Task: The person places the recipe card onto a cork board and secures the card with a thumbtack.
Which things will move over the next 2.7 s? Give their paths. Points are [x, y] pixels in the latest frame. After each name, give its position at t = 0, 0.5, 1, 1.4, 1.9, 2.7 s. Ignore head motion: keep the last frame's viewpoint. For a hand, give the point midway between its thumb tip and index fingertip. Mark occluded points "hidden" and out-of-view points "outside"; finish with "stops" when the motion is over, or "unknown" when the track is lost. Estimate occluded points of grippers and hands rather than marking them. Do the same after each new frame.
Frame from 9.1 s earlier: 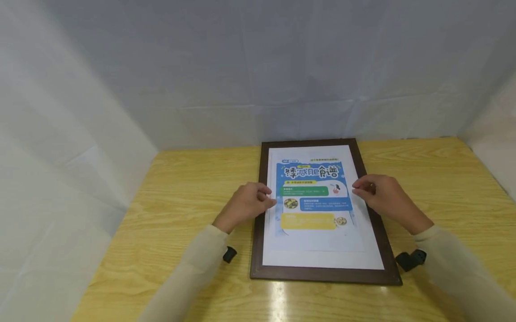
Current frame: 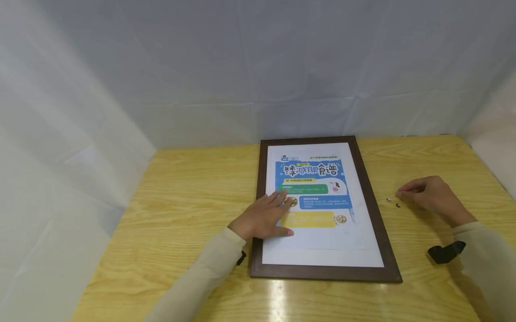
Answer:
small metal thumbtack: [397, 195] [398, 194] [393, 185] [378, 177] [362, 175] [345, 168]
right hand: [385, 192] [387, 192] [382, 181] [366, 177] [352, 175] [337, 169]

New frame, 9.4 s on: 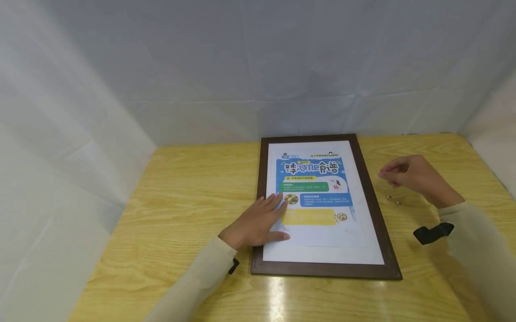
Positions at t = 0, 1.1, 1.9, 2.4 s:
small metal thumbtack: [389, 197] [386, 197] [345, 194] [317, 210]

